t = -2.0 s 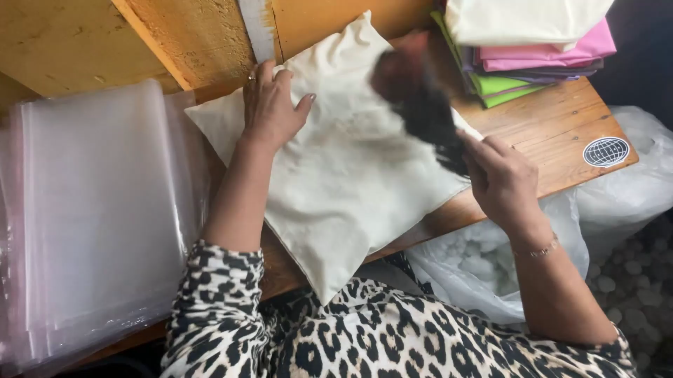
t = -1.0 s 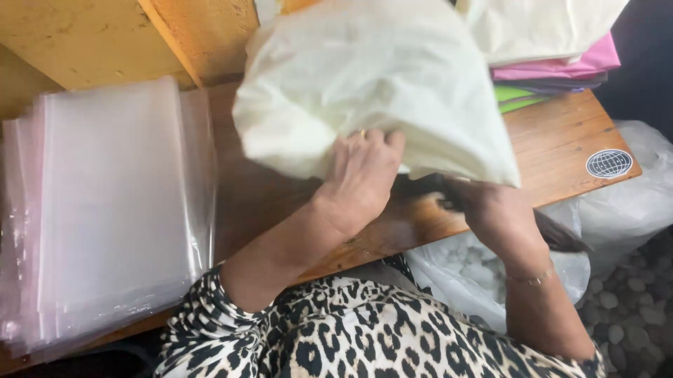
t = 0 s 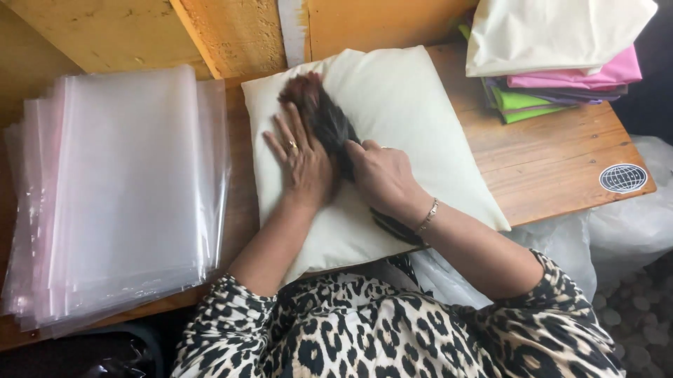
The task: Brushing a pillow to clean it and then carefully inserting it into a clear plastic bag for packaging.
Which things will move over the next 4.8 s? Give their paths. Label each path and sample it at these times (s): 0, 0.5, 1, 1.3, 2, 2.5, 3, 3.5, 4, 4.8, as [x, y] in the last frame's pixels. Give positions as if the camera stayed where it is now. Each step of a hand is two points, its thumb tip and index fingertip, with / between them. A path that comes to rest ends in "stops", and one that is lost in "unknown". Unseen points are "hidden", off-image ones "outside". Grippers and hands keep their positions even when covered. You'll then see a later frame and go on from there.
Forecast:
cream pillow: [373, 158] [351, 161] [361, 163] [360, 162] [355, 160] [358, 164] [365, 162] [372, 160] [371, 162] [355, 155]
dark feather duster: [342, 147] [397, 100] [438, 105] [375, 112] [401, 116] [374, 101] [399, 132] [355, 159] [493, 138] [454, 161]
left hand: [324, 151]/[303, 115] [341, 150]/[298, 101] [343, 141]/[319, 112] [334, 137]/[298, 102] [335, 167]/[292, 103] [327, 149]/[299, 104] [353, 145]/[322, 114] [348, 142]/[311, 109] [358, 149]/[322, 112] [350, 209]/[338, 192]
right hand: [362, 159]/[355, 160] [414, 113]/[415, 111] [452, 112]/[455, 111] [402, 131]/[402, 114] [428, 142]/[421, 117] [398, 101]/[400, 102] [427, 158]/[423, 135] [388, 191]/[375, 169] [509, 149]/[532, 128] [380, 170]/[398, 143]

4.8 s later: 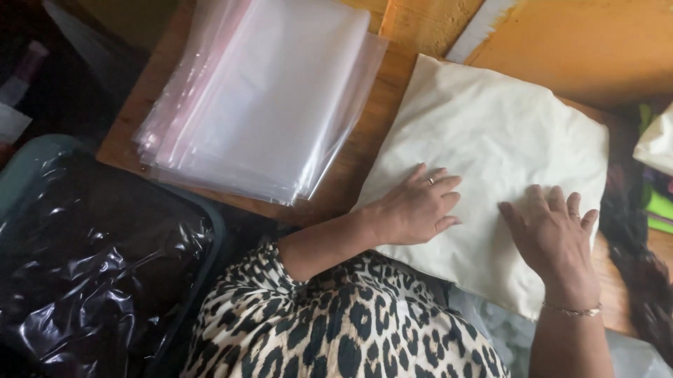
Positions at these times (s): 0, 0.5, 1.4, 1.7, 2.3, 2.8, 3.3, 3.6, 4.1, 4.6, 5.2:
cream pillow: [489, 178] [496, 184] [496, 184] [496, 184] [496, 184] [496, 184] [496, 184] [495, 178] [530, 207] [603, 244] [576, 183]
clear plastic zip bag: hidden [288, 84] [338, 68] [431, 98] [431, 107] [434, 100] [424, 104] [425, 93] [417, 102] [425, 106] [429, 105]
left hand: [460, 223]/[453, 201] [254, 95]/[217, 67] [354, 104]/[345, 71] [440, 158]/[443, 159] [448, 131]/[435, 138] [438, 128]/[446, 126] [444, 163]/[435, 146] [443, 173]/[433, 137] [435, 164]/[421, 147] [434, 170]/[452, 152] [445, 156]/[472, 113]
right hand: [503, 205]/[530, 191] [427, 176]/[432, 132] [393, 140]/[396, 122] [453, 106]/[443, 114] [464, 127]/[463, 138] [492, 135]/[495, 126] [532, 110]/[548, 81] [515, 144]/[545, 119] [458, 290]/[517, 196] outside/[671, 267] [568, 182]/[536, 158]

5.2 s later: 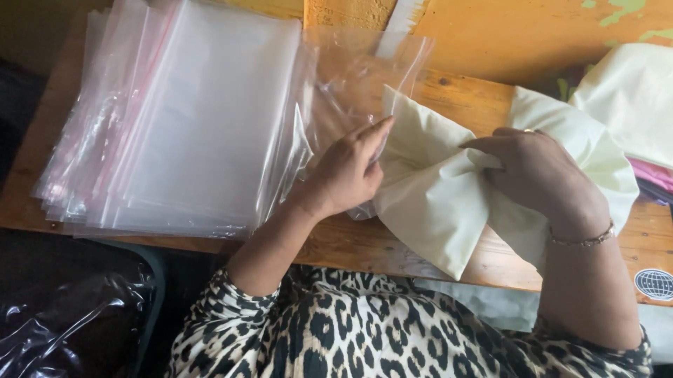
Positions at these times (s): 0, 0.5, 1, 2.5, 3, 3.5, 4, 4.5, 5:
cream pillow: [494, 178] [460, 155] [432, 167] [432, 163] [485, 193] [483, 197] [468, 179] [469, 182] [434, 165]
clear plastic zip bag: [352, 110] [348, 118] [345, 119] [337, 133] [352, 142] [376, 144] [374, 135] [376, 133] [381, 137]
left hand: [376, 162]/[393, 115] [374, 166]/[382, 117] [392, 166]/[401, 117] [336, 98]/[322, 96] [373, 102]/[340, 80] [472, 176]/[465, 115] [492, 205]/[482, 138] [466, 174]/[461, 116] [513, 194]/[507, 131]
right hand: [495, 165]/[463, 146] [453, 156]/[451, 118] [392, 176]/[396, 172] [401, 157]/[386, 143] [461, 198]/[445, 170] [472, 218]/[459, 196] [449, 195]/[459, 161] [466, 229]/[519, 154] [477, 183]/[510, 183]

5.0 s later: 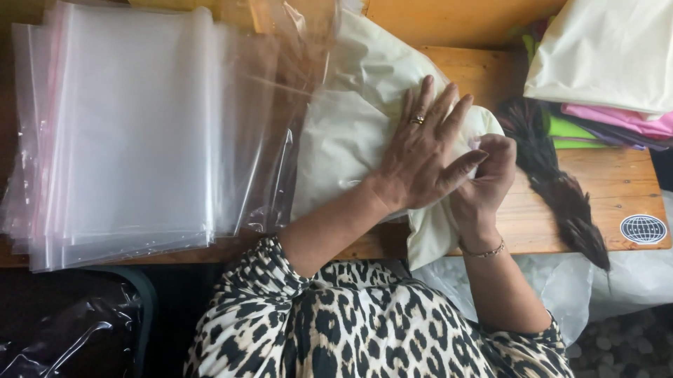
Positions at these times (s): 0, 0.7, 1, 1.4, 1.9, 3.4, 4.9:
cream pillow: [389, 142] [415, 155] [412, 153] [371, 140] [367, 152] [401, 163] [387, 151]
clear plastic zip bag: [342, 121] [344, 107] [346, 109] [342, 108] [342, 108] [370, 109] [374, 118]
left hand: [479, 160]/[468, 96] [442, 153]/[433, 100] [444, 159]/[442, 99] [460, 176]/[464, 122] [440, 205]/[442, 130] [474, 160]/[482, 96] [461, 161]/[468, 114]
right hand: [445, 154]/[478, 149] [447, 230]/[474, 139] [493, 200]/[531, 133] [434, 180]/[442, 153] [438, 184]/[460, 141] [431, 198]/[465, 149] [384, 254]/[401, 213]

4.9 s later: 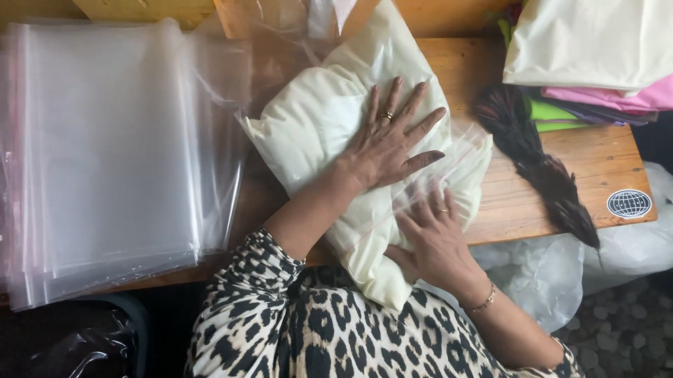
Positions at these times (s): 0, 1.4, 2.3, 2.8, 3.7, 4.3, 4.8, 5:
cream pillow: [368, 152] [365, 127] [342, 127] [393, 120] [366, 109] [340, 138] [321, 125] [322, 125]
clear plastic zip bag: [352, 121] [349, 106] [337, 110] [394, 121] [390, 133] [378, 153] [364, 146] [365, 146]
left hand: [443, 156]/[445, 108] [367, 161]/[385, 128] [443, 165]/[453, 127] [521, 215]/[524, 158] [478, 164]/[461, 110] [449, 146]/[436, 90] [450, 161]/[432, 102] [430, 138]/[420, 85]
right hand: [377, 256]/[390, 212] [497, 136]/[480, 111] [361, 243]/[387, 179] [409, 206]/[422, 171] [426, 185]/[431, 162] [386, 224]/[389, 174] [379, 178]/[379, 151] [386, 163]/[380, 143]

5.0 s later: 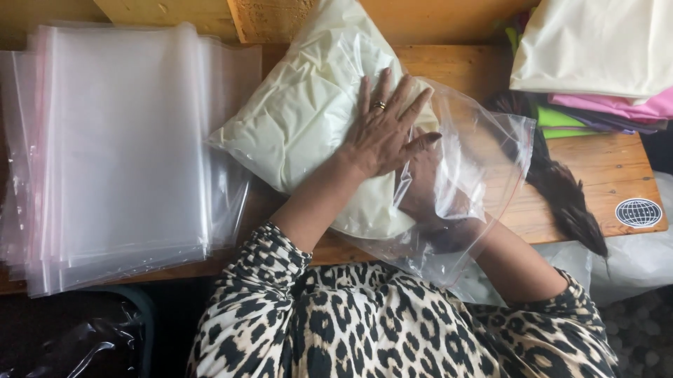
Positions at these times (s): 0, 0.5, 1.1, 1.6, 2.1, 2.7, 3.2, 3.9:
cream pillow: [331, 126] [342, 132] [351, 132] [359, 138] [362, 136] [359, 132] [370, 160] [365, 154]
clear plastic zip bag: [373, 147] [377, 148] [381, 148] [385, 149] [383, 143] [380, 140] [385, 162] [387, 157]
left hand: [438, 141]/[430, 89] [423, 117]/[414, 69] [421, 118]/[409, 76] [429, 109]/[412, 81] [401, 101]/[393, 61] [393, 93]/[368, 71] [421, 132]/[422, 94] [416, 111]/[400, 70]
right hand: [393, 165]/[388, 145] [454, 156]/[459, 139] [499, 121]/[482, 121] [488, 100]/[486, 115] [438, 190]/[443, 163] [456, 184]/[449, 179] [437, 217]/[432, 181] [518, 211]/[488, 224]

